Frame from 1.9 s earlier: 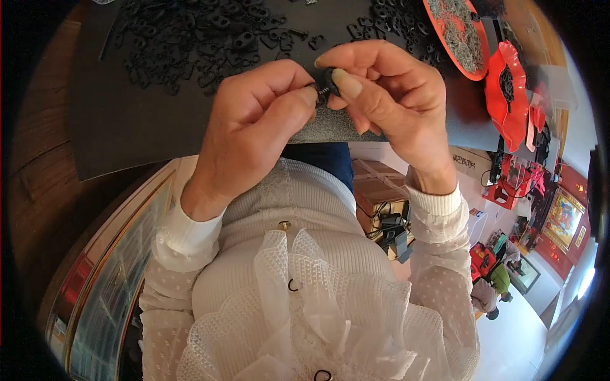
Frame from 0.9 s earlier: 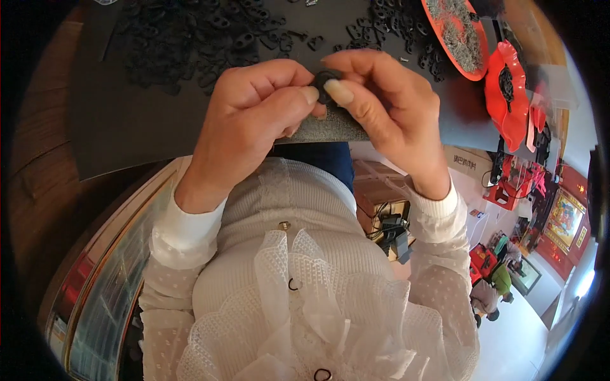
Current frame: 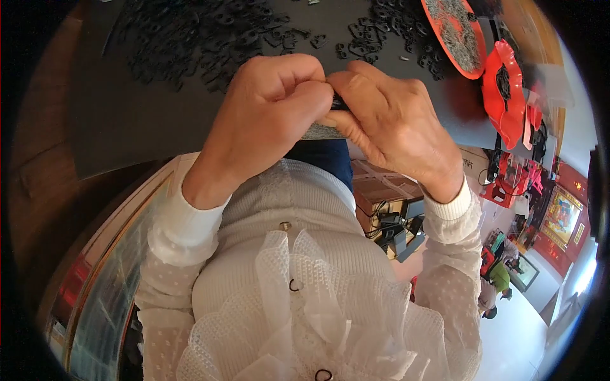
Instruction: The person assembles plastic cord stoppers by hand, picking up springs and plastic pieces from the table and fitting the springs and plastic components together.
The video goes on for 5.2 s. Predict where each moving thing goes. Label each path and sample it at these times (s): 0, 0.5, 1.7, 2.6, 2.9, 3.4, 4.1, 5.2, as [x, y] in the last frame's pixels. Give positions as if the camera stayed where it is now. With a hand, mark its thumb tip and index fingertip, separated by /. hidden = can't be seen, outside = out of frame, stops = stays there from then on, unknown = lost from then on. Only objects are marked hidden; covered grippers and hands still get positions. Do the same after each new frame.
black cord stopper plunger: hidden hidden [342, 50] [322, 27] [314, 68] [315, 77] [317, 89] [293, 71]
left hand: [318, 92]/[301, 111] [311, 93]/[290, 110] [328, 109]/[300, 123] [317, 91]/[311, 107] [310, 80]/[313, 86] [307, 94]/[318, 93] [311, 96]/[315, 102] [284, 68]/[313, 69]
right hand: [323, 120]/[344, 95] [328, 115]/[332, 94] [464, 72]/[467, 62] [336, 50]/[346, 45] [334, 100]/[337, 85] [316, 84]/[330, 77] outside [335, 68]/[325, 51]

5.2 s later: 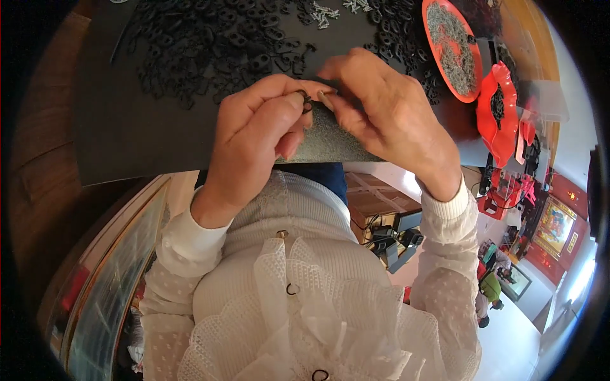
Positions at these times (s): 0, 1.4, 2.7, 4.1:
black cord stopper plunger: [304, 101] [323, 109] [317, 119] [317, 120]
left hand: [295, 96]/[321, 97] [320, 114]/[325, 124] [314, 124]/[301, 135] [312, 125]/[303, 137]
right hand: [341, 96]/[333, 80] [338, 103]/[352, 114] outside outside

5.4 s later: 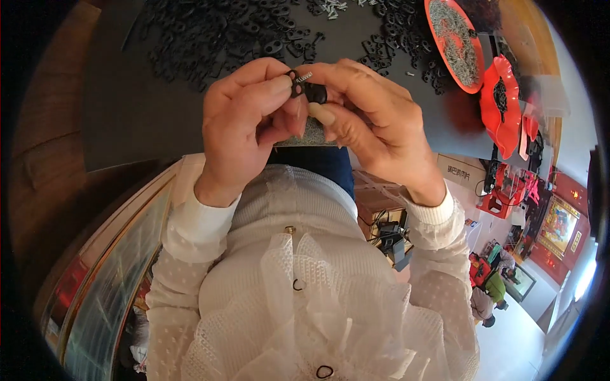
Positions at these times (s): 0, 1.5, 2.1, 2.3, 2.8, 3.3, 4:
black cord stopper plunger: [295, 84] [330, 103] [334, 107] hidden hidden hidden hidden
small metal spring: [304, 77] [338, 105] hidden hidden hidden hidden hidden
black cord stopper housing: [315, 93] [352, 103] [347, 106] [341, 88] [345, 102] [342, 113] [350, 117]
left hand: [277, 79]/[293, 98] [319, 106]/[317, 124] [330, 111]/[321, 131] [327, 98]/[328, 118] [329, 97]/[330, 122] [325, 103]/[320, 124] [337, 110]/[327, 125]
right hand: [320, 108]/[310, 85] [355, 92]/[361, 111] [347, 96]/[354, 111] [338, 104]/[353, 86] [336, 124]/[342, 86] [337, 136]/[343, 91] [346, 134]/[366, 145]

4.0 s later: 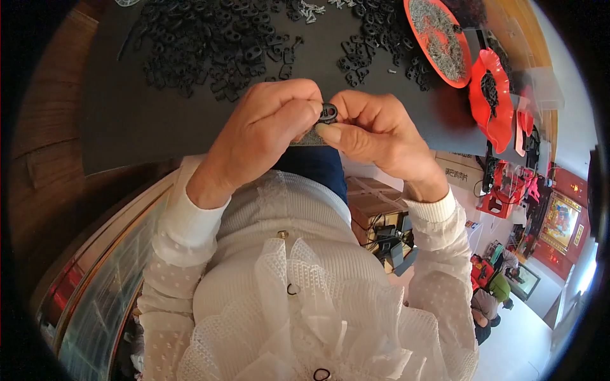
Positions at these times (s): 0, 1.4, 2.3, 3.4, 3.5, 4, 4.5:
black cord stopper housing: [327, 113] [326, 129] [319, 131] [334, 123] [333, 125] [328, 139] [327, 132]
left hand: [313, 107]/[305, 124] [313, 111]/[295, 134] [312, 120]/[290, 131] [329, 138]/[317, 127] [332, 141]/[322, 123] [329, 127]/[309, 136] [313, 118]/[301, 139]
right hand: [324, 130]/[345, 141] [322, 152]/[345, 123] [310, 146]/[337, 127] [351, 109]/[354, 144] [351, 110]/[353, 145] [339, 130]/[338, 143] [319, 147]/[342, 131]

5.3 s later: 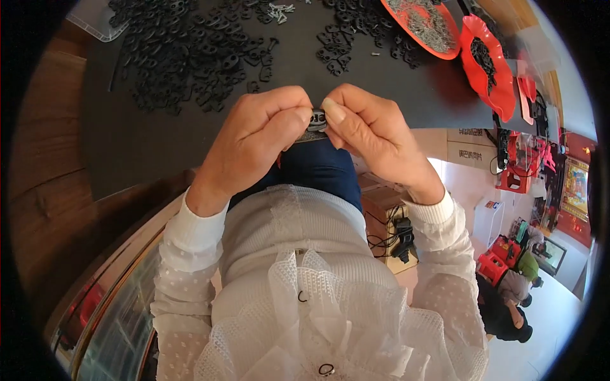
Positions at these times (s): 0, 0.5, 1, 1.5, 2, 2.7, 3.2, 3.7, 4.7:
black cord stopper plunger: hidden hidden hidden hidden hidden [298, 71] [308, 77] [319, 85] [313, 114]
left hand: [301, 111]/[294, 132] [297, 110]/[288, 133] [304, 112]/[293, 134] [313, 117]/[300, 136] [315, 131]/[304, 141] [316, 134]/[302, 142] [314, 134]/[301, 141] [301, 109]/[302, 112] [296, 115]/[286, 125]
right hand: [324, 117]/[327, 124] [312, 135]/[327, 122] [341, 103]/[342, 123] [498, 70]/[490, 74] [377, 66]/[379, 53] [330, 64]/[321, 49] [316, 74]/[302, 62] [332, 91]/[333, 87] [326, 1]/outside

